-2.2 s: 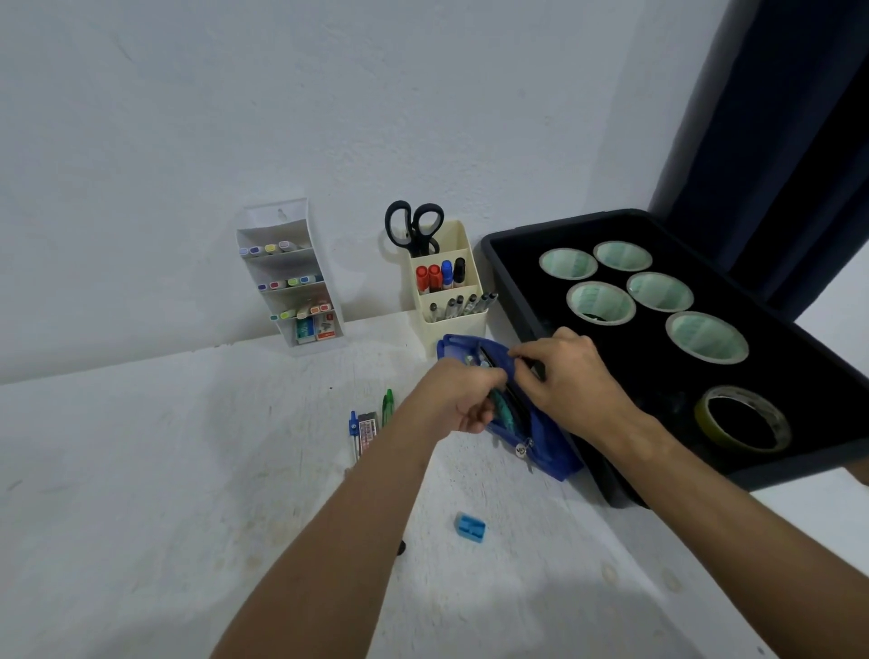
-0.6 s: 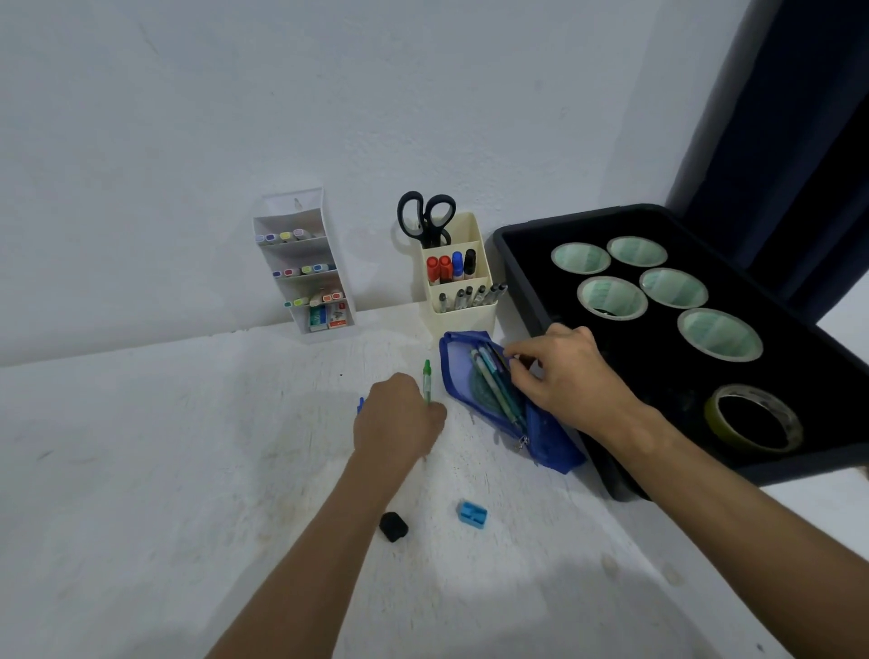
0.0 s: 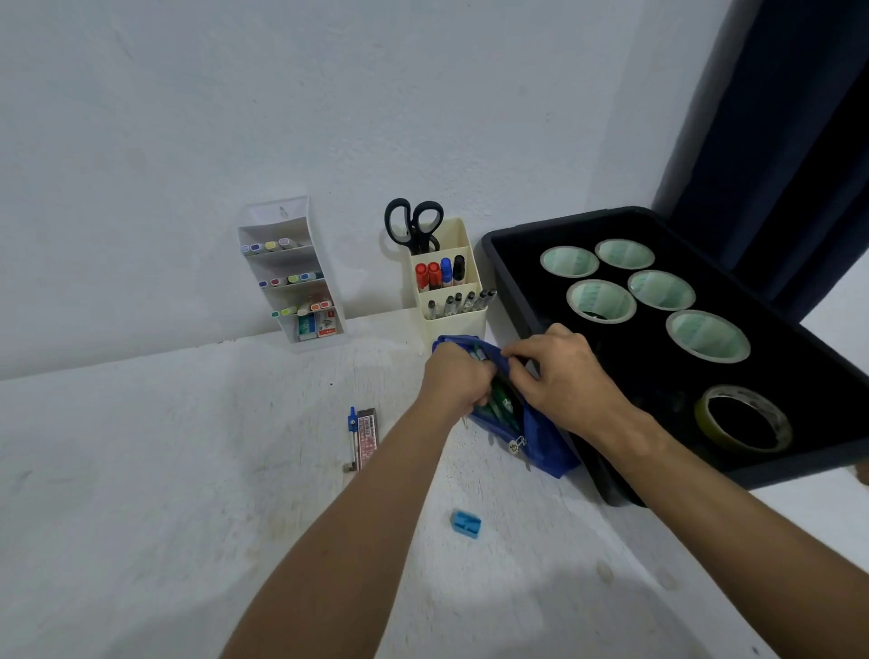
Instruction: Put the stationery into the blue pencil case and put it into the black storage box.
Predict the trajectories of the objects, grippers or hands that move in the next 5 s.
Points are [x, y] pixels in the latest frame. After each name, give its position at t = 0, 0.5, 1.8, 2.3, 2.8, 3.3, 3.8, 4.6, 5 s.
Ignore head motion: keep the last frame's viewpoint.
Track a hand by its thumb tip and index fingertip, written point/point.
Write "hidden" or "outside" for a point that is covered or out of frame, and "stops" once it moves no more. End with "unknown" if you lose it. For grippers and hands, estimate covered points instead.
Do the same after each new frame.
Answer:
small pencil lead case: [367, 435] [367, 435] [476, 418] [481, 413] [486, 410] hidden hidden hidden hidden
blue and silver drawing compass: [353, 436] [353, 436] [353, 436] [353, 436] [353, 436] [353, 436] [349, 441] [488, 399] [483, 396]
left hand: [491, 368]/[491, 382] [459, 383]/[474, 383] [466, 379]/[464, 387] [466, 386]/[455, 390] [454, 382]/[465, 382] [428, 379]/[420, 365] [352, 432]/[342, 439] [476, 372]/[475, 377] [464, 380]/[470, 381]

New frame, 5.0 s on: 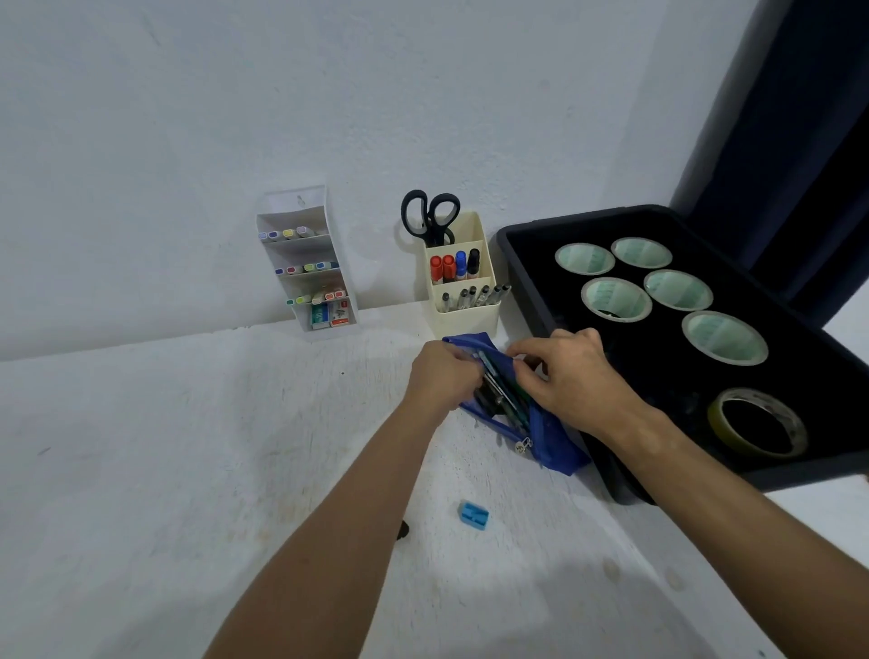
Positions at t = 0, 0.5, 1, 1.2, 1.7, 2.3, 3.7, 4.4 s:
blue pencil case: [519, 408] [506, 410] [507, 412] [507, 412] [513, 409] [513, 408] [509, 408] [406, 417]
small black eraser: [402, 530] [402, 530] [392, 526] [408, 471] hidden hidden hidden hidden
left hand: [476, 374]/[482, 375] [421, 498]/[402, 480] [413, 537]/[408, 518] [429, 485]/[419, 470] [471, 361]/[459, 373] [469, 383]/[467, 374] [458, 372]/[437, 343] [343, 350]/[338, 368]
right hand: [513, 353]/[502, 341] [504, 366]/[495, 364] [501, 372]/[492, 365] [501, 373]/[493, 366] [508, 362]/[497, 354] [510, 358]/[501, 352] [509, 362]/[496, 353] [421, 453]/[437, 377]

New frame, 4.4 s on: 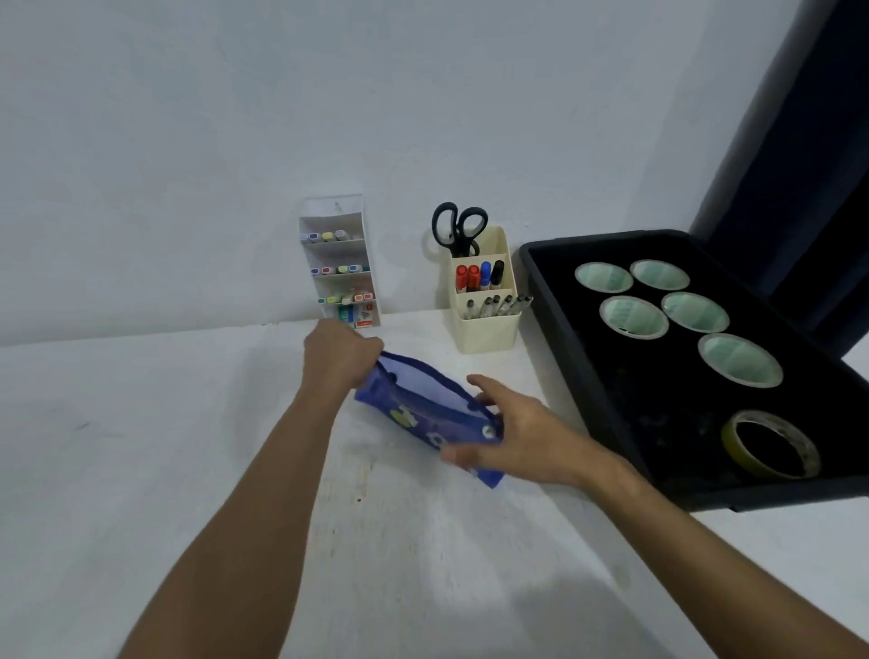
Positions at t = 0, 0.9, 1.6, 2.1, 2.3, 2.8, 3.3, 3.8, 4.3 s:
blue pencil case: [429, 413] [416, 390] [421, 394] [422, 393] [416, 395] [426, 407] [541, 338] [656, 391] [649, 414]
left hand: [372, 347]/[365, 364] [466, 367]/[463, 364] [332, 357]/[326, 357] [333, 345]/[327, 345] [350, 343]/[351, 345] [348, 331]/[332, 338] [531, 321]/[535, 317] [665, 376]/[595, 323] [650, 397]/[624, 378]
right hand: [444, 445]/[460, 377] [478, 382]/[471, 363] [494, 374]/[490, 375] [494, 379]/[496, 376] [419, 396]/[444, 325] [412, 352]/[398, 347] [560, 315]/[538, 315] [667, 374]/[648, 362] [654, 411]/[663, 413]

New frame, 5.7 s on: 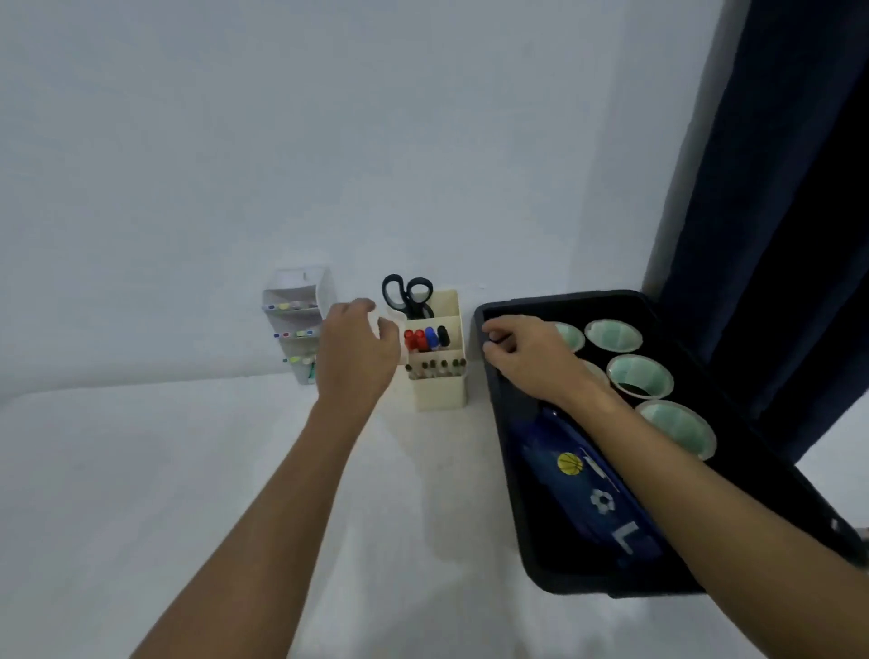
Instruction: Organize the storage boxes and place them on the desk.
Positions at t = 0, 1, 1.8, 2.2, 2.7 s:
white tiered organizer: [297, 323] [336, 319] [335, 314] [354, 333] [354, 333]
cream pen holder with scissors and markers: [434, 349] [421, 349] [404, 353] stops
black storage box: [638, 432] [638, 432] [638, 432] [638, 432] [584, 439]
left hand: [381, 317]/[370, 302] [367, 323]/[323, 319] [347, 321]/[298, 297] [542, 431]/[499, 401] [493, 492]/[468, 438]
right hand: [485, 346]/[482, 327] [420, 336]/[420, 322] [444, 322]/[456, 306] [674, 415]/[669, 384] [741, 492]/[711, 443]

